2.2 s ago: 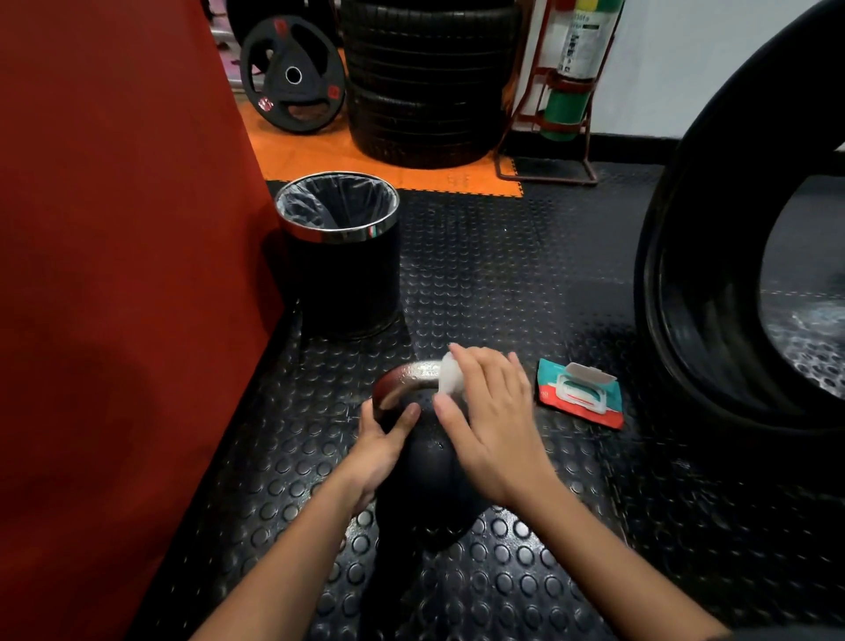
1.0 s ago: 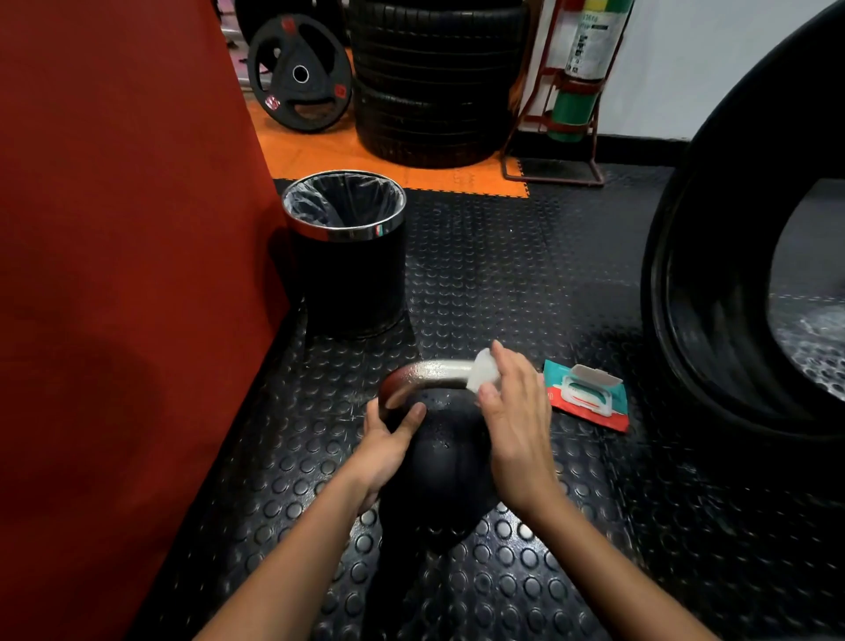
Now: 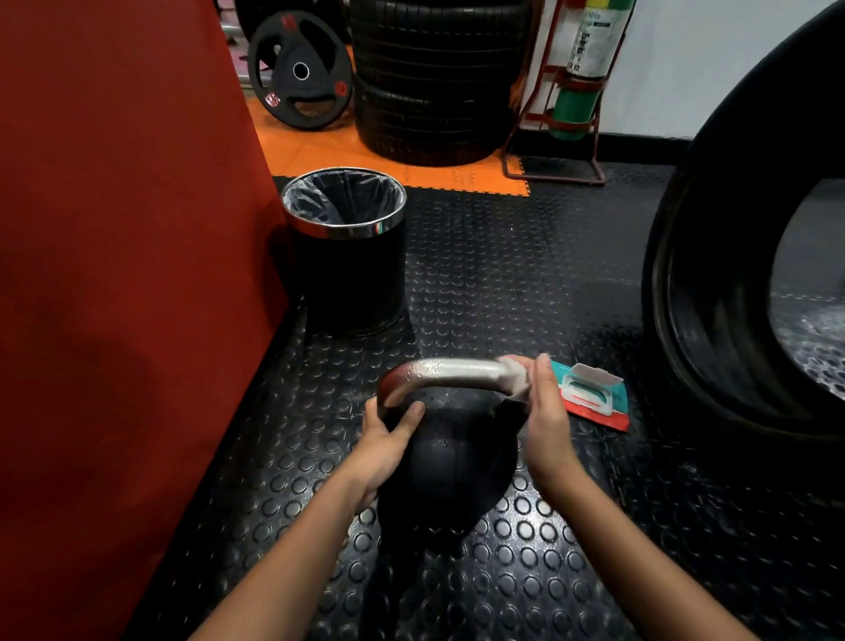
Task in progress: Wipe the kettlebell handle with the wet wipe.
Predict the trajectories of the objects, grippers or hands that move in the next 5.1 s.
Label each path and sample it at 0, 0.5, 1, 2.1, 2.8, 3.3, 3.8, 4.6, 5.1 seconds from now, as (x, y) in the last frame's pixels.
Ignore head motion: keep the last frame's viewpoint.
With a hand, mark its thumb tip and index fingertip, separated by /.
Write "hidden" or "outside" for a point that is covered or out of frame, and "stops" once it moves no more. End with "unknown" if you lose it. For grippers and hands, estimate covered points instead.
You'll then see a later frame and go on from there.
white wet wipe: (515, 377) (532, 379) (536, 388) (519, 369) (509, 375) (508, 377) (500, 380) (529, 391) (524, 391)
left hand: (422, 402)/(392, 388) (423, 401)/(394, 386) (422, 401)/(384, 389) (419, 400)/(387, 387) (420, 400)/(396, 390) (421, 397)/(394, 390) (421, 400)/(407, 390) stops
right hand: (537, 351)/(490, 362) (543, 360)/(492, 373) (545, 373)/(501, 389) (532, 360)/(495, 369) (524, 367)/(495, 360) (518, 385)/(507, 355) (518, 370)/(492, 357) (531, 373)/(507, 369) (534, 370)/(499, 374)

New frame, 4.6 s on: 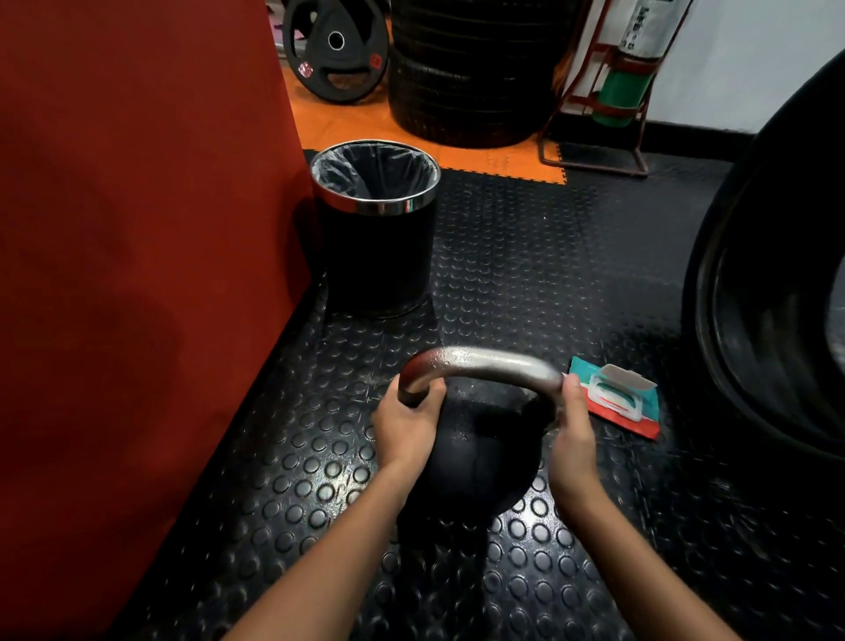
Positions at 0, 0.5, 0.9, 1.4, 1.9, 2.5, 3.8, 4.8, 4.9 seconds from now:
white wet wipe: (564, 390) (557, 390) (562, 392) (562, 385) (558, 365) (508, 361) (564, 384) (541, 377) (542, 375)
right hand: (571, 371)/(539, 364) (572, 368)/(530, 368) (575, 365)/(529, 366) (572, 369)/(531, 365) (581, 361)/(534, 359) (524, 362)/(503, 348) (557, 397)/(552, 364) (568, 371)/(538, 352) (565, 366)/(536, 348)

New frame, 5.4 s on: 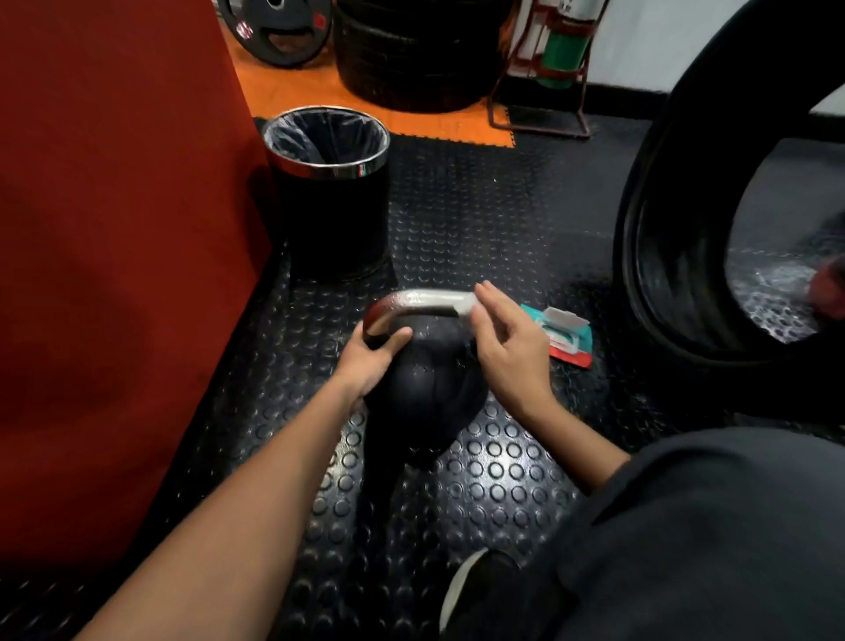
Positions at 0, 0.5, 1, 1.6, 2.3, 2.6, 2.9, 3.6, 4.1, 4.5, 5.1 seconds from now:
white wet wipe: (466, 304) (477, 307) (482, 299) (483, 308) (470, 297) (471, 297) (479, 295) (453, 297) (437, 302) (446, 296) (456, 297)
left hand: (412, 328)/(394, 322) (413, 336)/(393, 326) (412, 332)/(384, 325) (410, 336)/(386, 326) (402, 345)/(383, 335) (399, 343)/(378, 338) (400, 344)/(379, 337) (399, 341)/(378, 340) (401, 342)/(379, 341) (399, 341)/(379, 336) (401, 342)/(379, 334)
right hand: (479, 309)/(476, 290) (493, 290)/(479, 318) (492, 289)/(475, 316) (493, 289)/(484, 321) (487, 277)/(478, 306) (483, 280)/(470, 308) (480, 292)/(463, 303) (453, 297)/(445, 290) (433, 314)/(430, 286) (455, 278)/(442, 300) (456, 301)/(447, 288)

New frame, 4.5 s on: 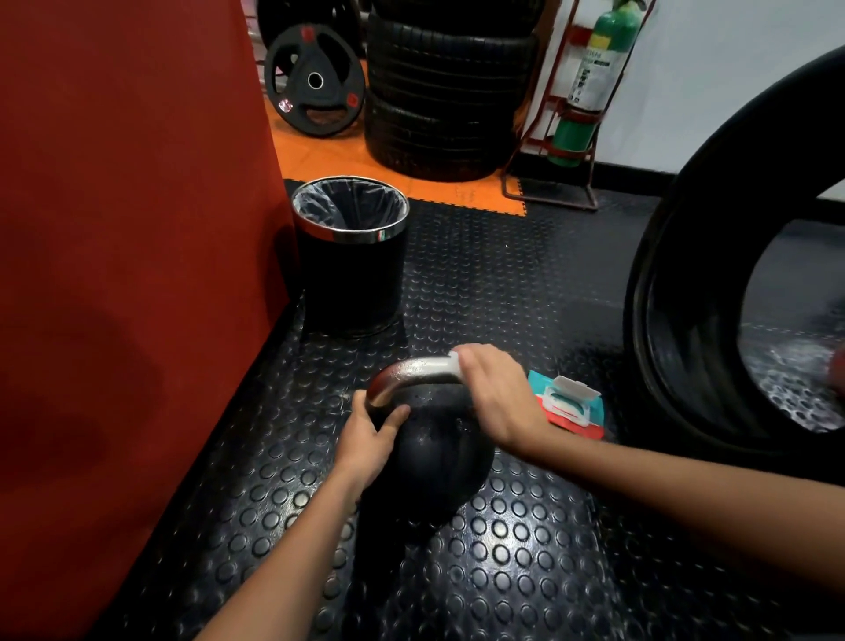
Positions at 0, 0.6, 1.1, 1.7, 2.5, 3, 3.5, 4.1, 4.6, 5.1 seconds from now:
white wet wipe: (456, 362) (466, 364) (464, 366) (484, 363) (466, 357) (481, 366) (473, 363) (475, 358) (483, 366) (490, 367)
right hand: (466, 346)/(452, 366) (466, 370)/(457, 353) (468, 372)/(459, 357) (486, 355)/(476, 379) (485, 346)/(483, 368) (486, 334)/(478, 368) (483, 329)/(474, 377) (486, 337)/(469, 369) (487, 329)/(469, 369) (496, 335)/(472, 363)

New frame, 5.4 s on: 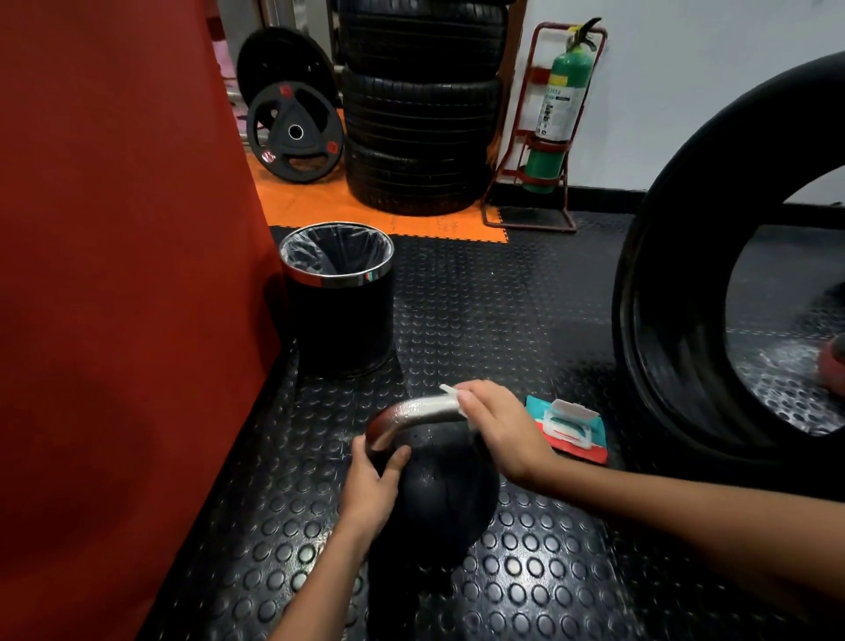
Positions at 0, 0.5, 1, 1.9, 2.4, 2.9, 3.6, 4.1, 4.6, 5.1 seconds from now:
white wet wipe: (457, 399) (457, 397) (478, 402) (451, 400) (463, 399) (451, 404) (481, 400) (478, 397) (474, 405) (463, 410)
right hand: (463, 385)/(456, 410) (458, 405)/(446, 386) (471, 423)/(467, 389) (449, 406)/(437, 400) (462, 408)/(451, 388) (447, 421)/(444, 384) (471, 404)/(467, 388) (477, 386)/(469, 409) (465, 419)/(460, 394) (457, 428)/(453, 394)

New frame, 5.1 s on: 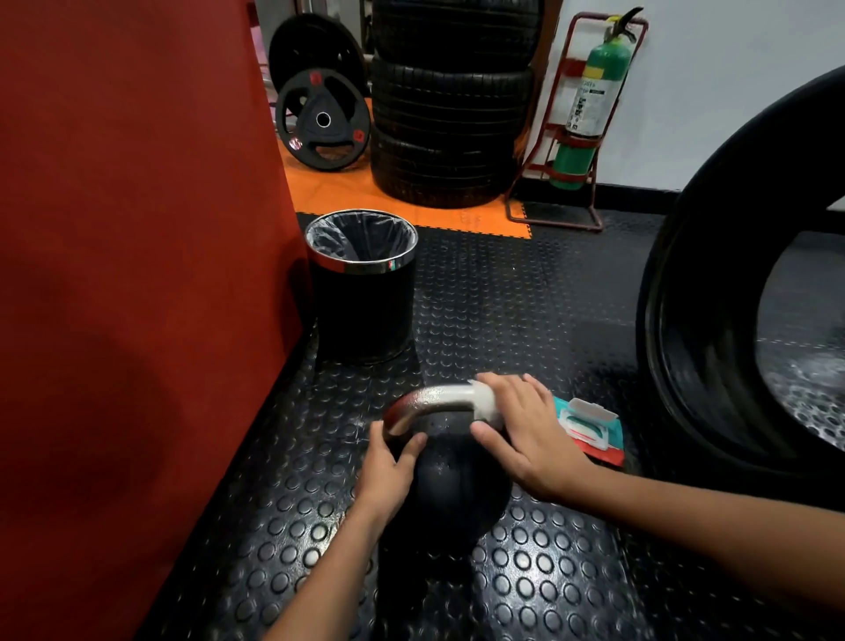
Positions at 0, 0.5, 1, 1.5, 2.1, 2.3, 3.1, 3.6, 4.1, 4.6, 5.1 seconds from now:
white wet wipe: (483, 400) (473, 388) (463, 398) (454, 401) (474, 403) (484, 389) (456, 402) (457, 391) (468, 388) (478, 385) (488, 382)
right hand: (476, 418)/(473, 385) (482, 366)/(458, 377) (464, 413)/(457, 381) (452, 426)/(450, 379) (470, 427)/(470, 382) (487, 371)/(490, 409) (453, 426)/(454, 379) (451, 397)/(455, 401) (460, 372)/(474, 408) (482, 369)/(486, 407) (483, 378)/(487, 409)

